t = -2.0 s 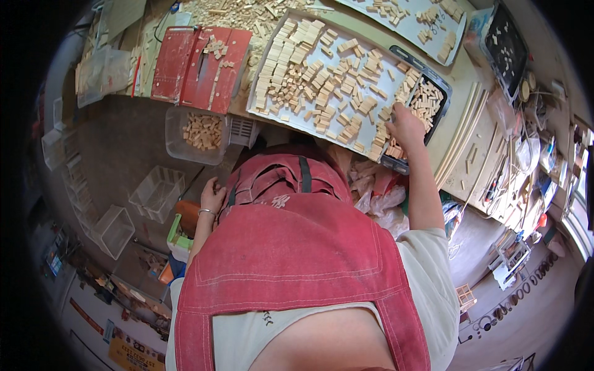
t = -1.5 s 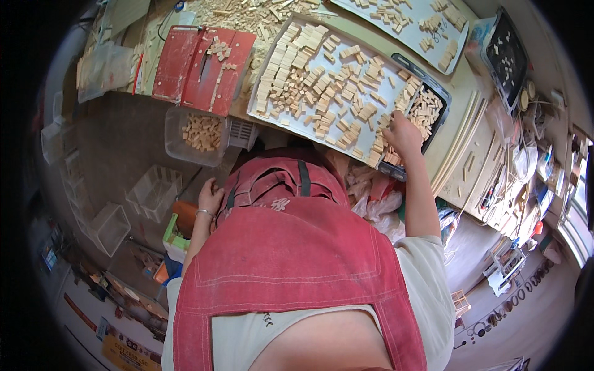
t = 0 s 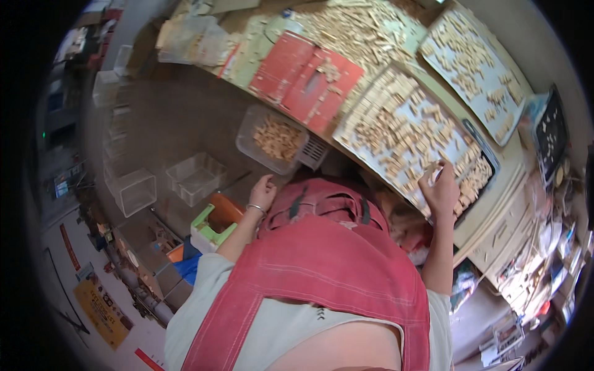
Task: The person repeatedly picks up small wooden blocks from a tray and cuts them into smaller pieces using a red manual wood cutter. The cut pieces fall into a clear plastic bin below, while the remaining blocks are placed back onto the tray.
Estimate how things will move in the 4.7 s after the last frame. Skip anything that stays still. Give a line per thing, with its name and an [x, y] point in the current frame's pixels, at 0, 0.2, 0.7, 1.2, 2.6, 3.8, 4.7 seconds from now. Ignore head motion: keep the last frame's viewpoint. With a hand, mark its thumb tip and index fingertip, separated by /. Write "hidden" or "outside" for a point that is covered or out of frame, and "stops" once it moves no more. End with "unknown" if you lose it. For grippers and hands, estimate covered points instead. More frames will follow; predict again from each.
bunch of small wooden blocks: [433, 174] [345, 141] [305, 103] [306, 104] [300, 101] stops
left hand: [274, 189]/[271, 178] [267, 160]/[263, 146] [283, 124]/[283, 103] [291, 115]/[296, 88] [291, 104]/[299, 89] stops
right hand: [425, 174]/[439, 161] [342, 145]/[353, 128] [306, 115]/[321, 97] [292, 125]/[330, 106] [277, 119]/[315, 99] [298, 146]/[300, 142] [292, 134]/[298, 136]

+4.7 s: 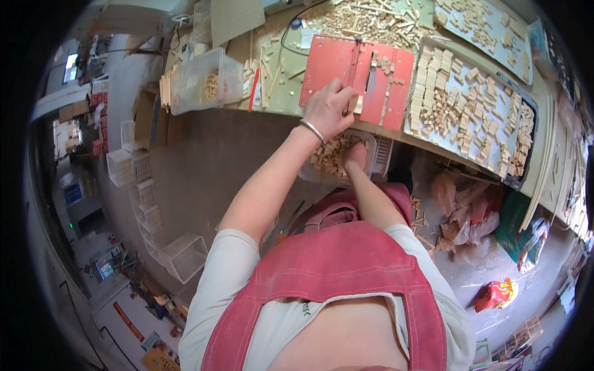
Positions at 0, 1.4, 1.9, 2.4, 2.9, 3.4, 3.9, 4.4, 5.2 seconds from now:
bunch of small wooden blocks: [356, 105] [359, 100] [358, 102] [357, 101] [359, 85] [365, 69] [361, 93] [355, 130] [440, 148]
left hand: [348, 111]/[353, 96] [351, 113]/[354, 85] [351, 108]/[356, 89] [352, 109]/[354, 89] [354, 94]/[356, 74] [360, 81]/[361, 59] [357, 104]/[359, 81] [350, 136]/[351, 115] [434, 155]/[445, 138]
right hand: [346, 146]/[352, 147] [364, 111]/[365, 114] [353, 131]/[373, 98] [359, 134]/[380, 107] [381, 168]/[397, 146] [387, 168]/[401, 147] [386, 168]/[395, 150] [364, 133]/[361, 134] [441, 148]/[440, 151]

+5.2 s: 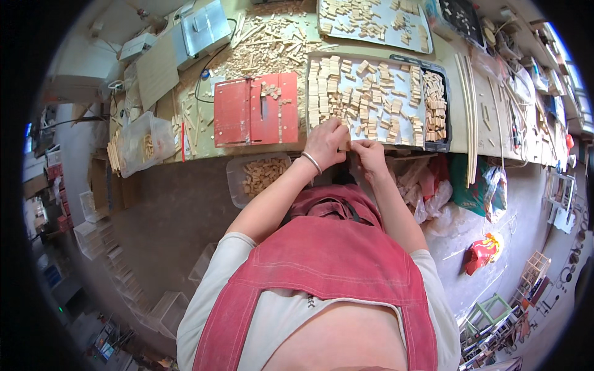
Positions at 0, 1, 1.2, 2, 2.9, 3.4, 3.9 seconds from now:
bunch of small wooden blocks: [346, 143] [307, 167] hidden hidden hidden hidden hidden
left hand: [341, 151]/[345, 132] [306, 171]/[303, 166] [271, 184]/[267, 171] [269, 218]/[257, 209] [290, 231]/[276, 225] stops
right hand: [349, 142]/[349, 146] [340, 160]/[337, 162] [355, 163]/[354, 162] [426, 129]/[427, 126] [412, 88]/[414, 84] [413, 87]/[414, 72] [412, 87]/[414, 72]

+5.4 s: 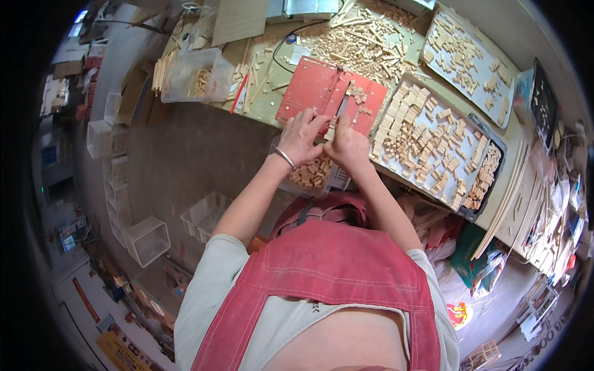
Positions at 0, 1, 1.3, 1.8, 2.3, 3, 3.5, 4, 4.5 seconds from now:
bunch of small wooden blocks: [330, 130] [328, 125] [326, 124] [332, 110] [339, 97] [326, 132] [313, 155] [322, 179] [409, 191]
left hand: [322, 144]/[328, 119] [323, 131]/[328, 113] [322, 131]/[326, 114] [326, 118]/[330, 101] [331, 107]/[336, 87] [322, 140]/[324, 120] [308, 155]/[309, 144] [320, 179]/[321, 172] [406, 199]/[412, 188]
right hand: [331, 139]/[342, 123] [307, 151]/[342, 123] [315, 149]/[341, 122] [335, 184]/[359, 164] [342, 192]/[365, 174] [331, 170]/[331, 163] [317, 160]/[314, 158] [329, 173]/[326, 177] [413, 189]/[407, 192]

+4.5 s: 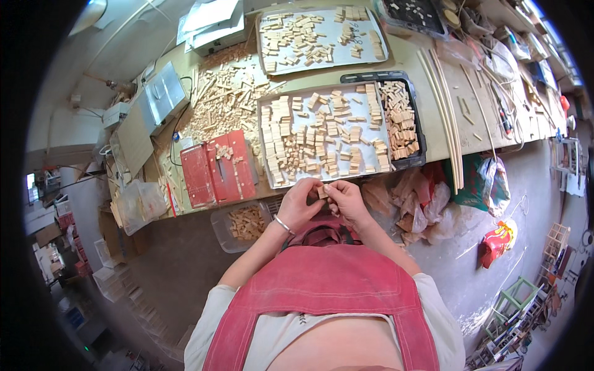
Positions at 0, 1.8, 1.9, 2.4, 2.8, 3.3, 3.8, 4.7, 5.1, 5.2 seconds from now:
left hand: [322, 200]/[319, 188] [344, 162]/[341, 148] [342, 164]/[338, 150] [340, 168]/[336, 155] stops
right hand: [327, 186]/[324, 191] [378, 101]/[376, 94] [378, 98]/[375, 91] [378, 99]/[375, 93] [380, 98]/[377, 94] [379, 100]/[375, 93] stops

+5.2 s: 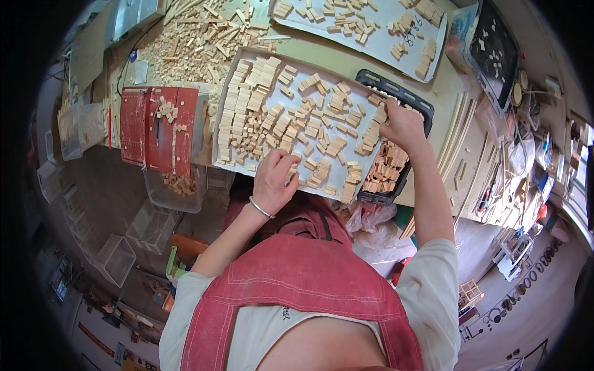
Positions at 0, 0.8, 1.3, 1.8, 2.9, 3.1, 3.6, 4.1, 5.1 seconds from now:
bunch of small wooden blocks: [381, 113] [230, 177] [171, 147] [172, 144] [171, 133] [174, 118] [175, 101] [170, 177] hidden
left hand: [296, 175]/[296, 161] [206, 186]/[197, 171] [164, 160]/[158, 144] [163, 154]/[159, 139] [167, 143]/[164, 125] [171, 132]/[166, 113] [169, 111]/[166, 94] [166, 182]/[162, 171] [205, 226]/[194, 211]
right hand: [387, 123]/[389, 110] [235, 186]/[235, 167] [178, 156]/[179, 139] [173, 174]/[184, 139] [198, 204]/[214, 178] [212, 212]/[232, 190] [217, 214]/[238, 195] [254, 217]/[271, 201] [378, 133]/[381, 125]

